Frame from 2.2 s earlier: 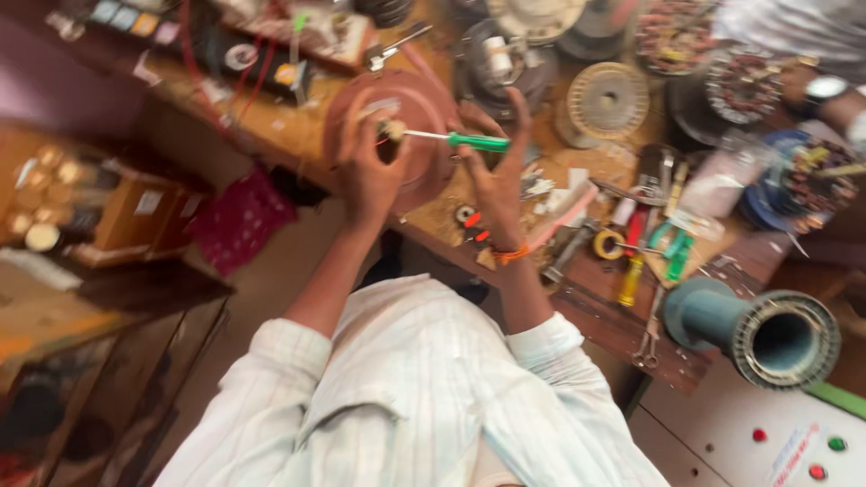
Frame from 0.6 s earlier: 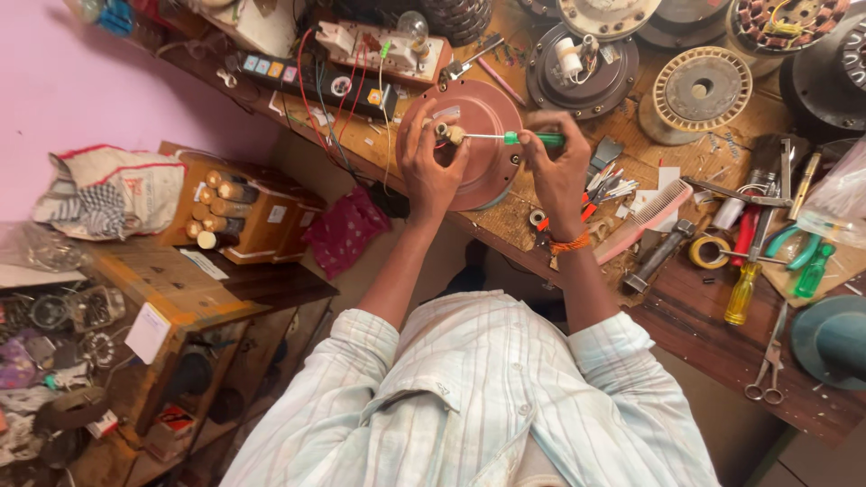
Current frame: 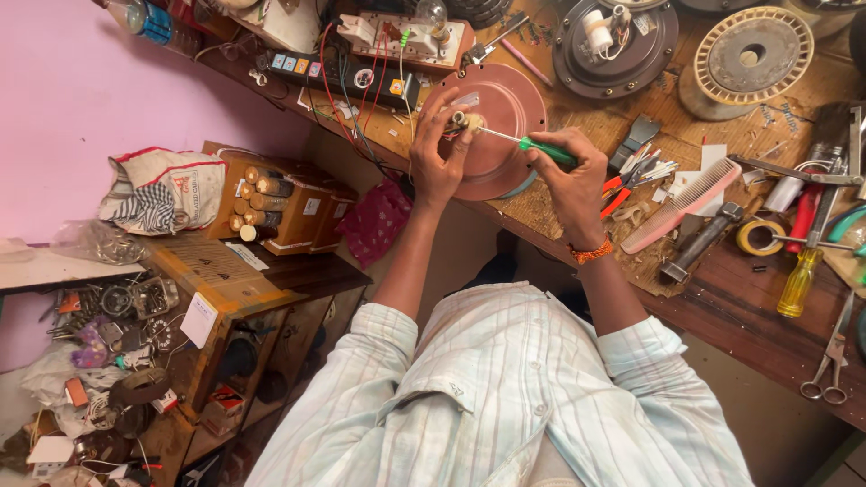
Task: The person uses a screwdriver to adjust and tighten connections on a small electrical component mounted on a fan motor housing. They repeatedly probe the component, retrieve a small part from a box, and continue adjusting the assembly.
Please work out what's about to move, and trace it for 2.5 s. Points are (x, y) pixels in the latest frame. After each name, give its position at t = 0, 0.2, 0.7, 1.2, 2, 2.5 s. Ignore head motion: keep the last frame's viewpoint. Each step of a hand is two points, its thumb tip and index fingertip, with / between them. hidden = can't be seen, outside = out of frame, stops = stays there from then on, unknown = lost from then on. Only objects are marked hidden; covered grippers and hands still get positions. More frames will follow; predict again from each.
green-handled screwdriver: (530, 145) (530, 144) (525, 137) (525, 123) (534, 132) (533, 131)
right hand: (527, 152)/(531, 136) (527, 151)/(532, 135) (517, 143)/(524, 123) (520, 116)/(529, 112) (529, 123)/(541, 125) (525, 131)/(541, 124)

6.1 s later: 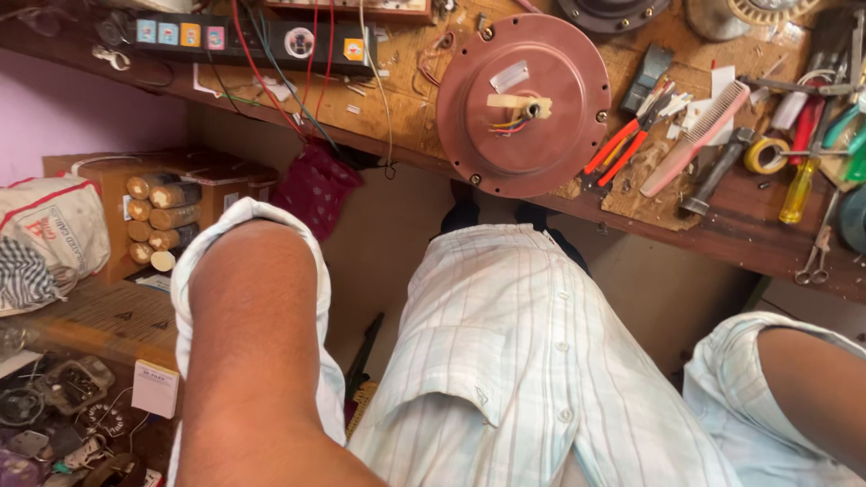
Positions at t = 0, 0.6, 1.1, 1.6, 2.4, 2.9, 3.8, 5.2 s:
green-handled screwdriver: hidden hidden (814, 307) (622, 185) (640, 149) (574, 120) (566, 125) (689, 173)
left hand: outside (357, 398)/(301, 416) (449, 435)/(442, 480) (458, 152)/(467, 143) (498, 127)/(506, 82) (516, 123)/(522, 90) stops

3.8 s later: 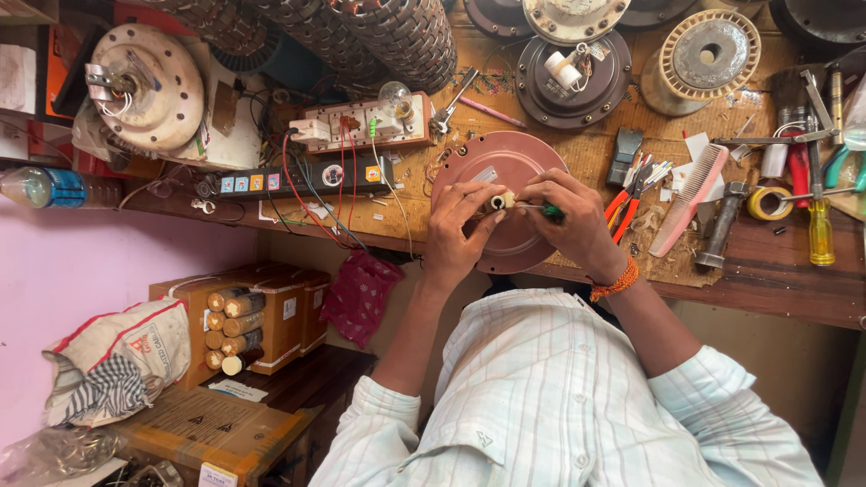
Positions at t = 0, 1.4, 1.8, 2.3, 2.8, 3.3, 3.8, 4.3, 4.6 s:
green-handled screwdriver: (544, 208) (674, 233) (736, 335) (746, 319) (773, 295) (588, 210) (742, 213) (840, 223) (812, 218)
small metal connector piece: hidden hidden hidden hidden hidden hidden (654, 203) (700, 201) (690, 205)
left hand: (501, 215)/(500, 187) (496, 211)/(499, 190) (504, 269)/(500, 247) (612, 242)/(610, 236) (658, 224)/(656, 204) (611, 220)/(614, 195) (649, 219)/(649, 187) (693, 222)/(687, 180) (691, 224)/(691, 197)
right hand: (524, 209)/(524, 196) (667, 219)/(676, 182) (741, 313)/(735, 306) (731, 312)/(726, 303) (757, 323)/(782, 285) (580, 244)/(567, 188) (773, 197)/(773, 171) (846, 223)/outside (809, 214)/(859, 182)

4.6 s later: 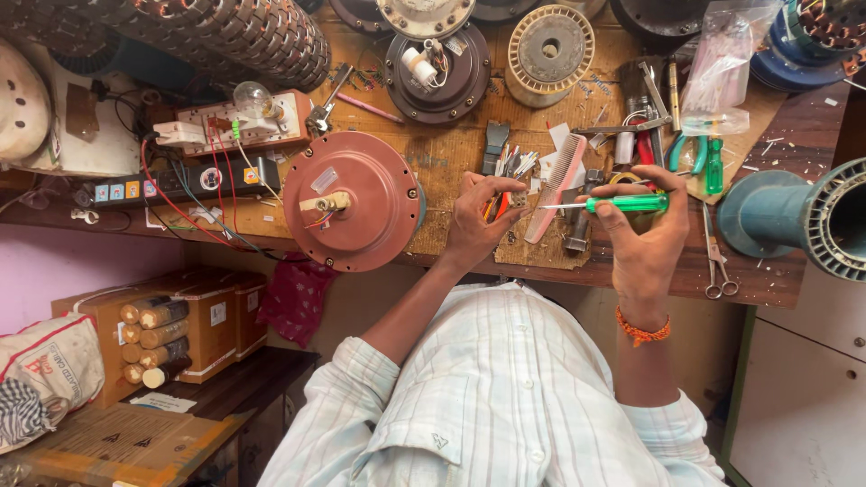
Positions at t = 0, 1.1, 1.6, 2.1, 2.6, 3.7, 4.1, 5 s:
green-handled screwdriver: (604, 204) (575, 216) (573, 216) (570, 209) (544, 211) (550, 222) (583, 217) (538, 260)
left hand: (526, 213)/(521, 187) (526, 210)/(518, 187) (531, 211)/(521, 187) (526, 206)/(522, 184) (524, 209)/(517, 188) (526, 218)/(518, 197) (526, 223)/(518, 200) (521, 218)/(518, 208)
right hand: (599, 201)/(637, 170) (564, 214)/(596, 202) (564, 215)/(593, 203) (556, 202)/(585, 187) (540, 228)/(552, 189) (559, 218)/(556, 202) (631, 208)/(632, 188) (540, 214)/(522, 209)

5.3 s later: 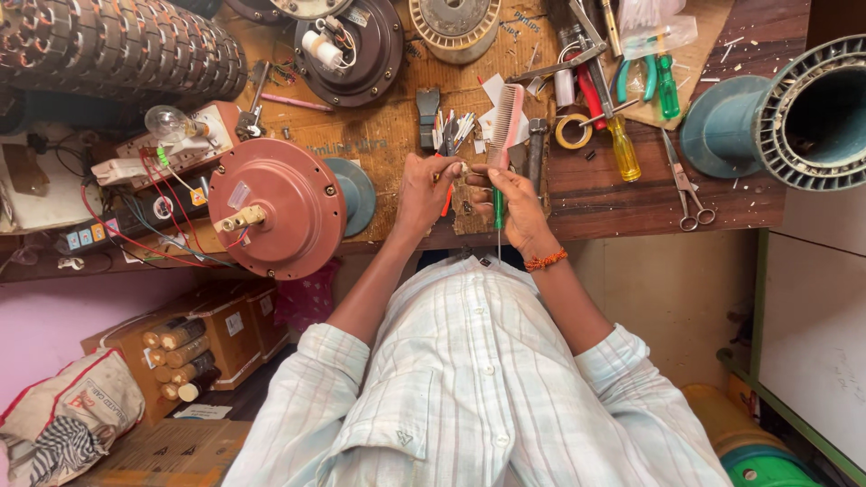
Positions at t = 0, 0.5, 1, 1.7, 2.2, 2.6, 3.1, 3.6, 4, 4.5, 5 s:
green-handled screwdriver: (499, 222) (507, 181) (498, 187) (508, 184) (507, 183) (531, 179) (563, 173) (327, 167) (305, 177) (299, 178) hidden
small metal connector piece: (464, 169) (468, 177) (467, 186) (475, 180) (474, 183) (480, 179) hidden hidden hidden hidden hidden
left hand: (461, 167)/(460, 159) (465, 174)/(453, 139) (464, 185)/(459, 153) (471, 182)/(456, 142) (472, 181)/(450, 141) (478, 176)/(470, 140) (466, 202)/(468, 180) (273, 213)/(239, 187) (277, 211)/(250, 192) (272, 204)/(251, 191) (285, 200)/(247, 185)
right hand: (492, 173)/(476, 170) (474, 175)/(478, 171) (472, 187)/(478, 179) (479, 180)/(476, 165) (480, 182)/(483, 174) (503, 170)/(506, 165) (542, 156)/(547, 158) (295, 176)/(299, 170) (279, 185)/(280, 178) (273, 186)/(275, 177) (332, 201)/(269, 190)

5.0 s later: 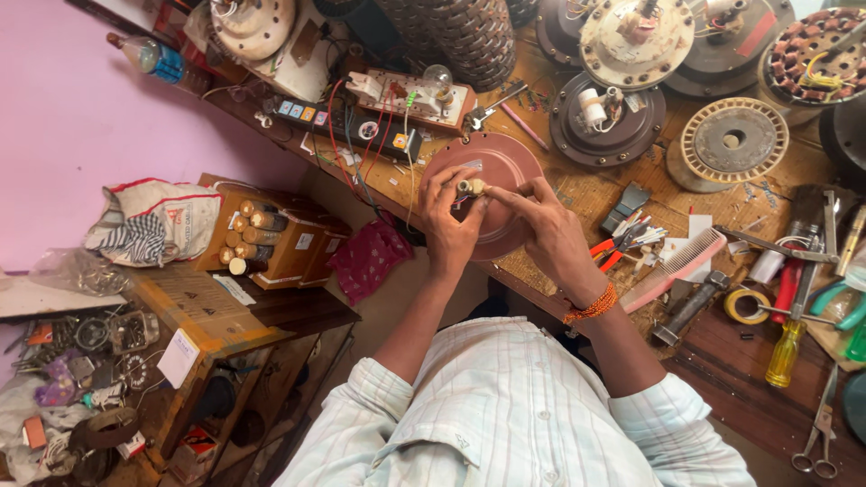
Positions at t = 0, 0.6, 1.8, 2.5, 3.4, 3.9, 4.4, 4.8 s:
green-handled screwdriver: hidden hidden (553, 192) (536, 195) (535, 189) (541, 187) stops
right hand: (523, 227)/(491, 187) (517, 210)/(487, 185) (554, 196)/(550, 164) (532, 198)/(580, 156) (532, 194)/(556, 158) (532, 192)/(567, 142) (529, 183)/(568, 130) (535, 179)/(568, 135)

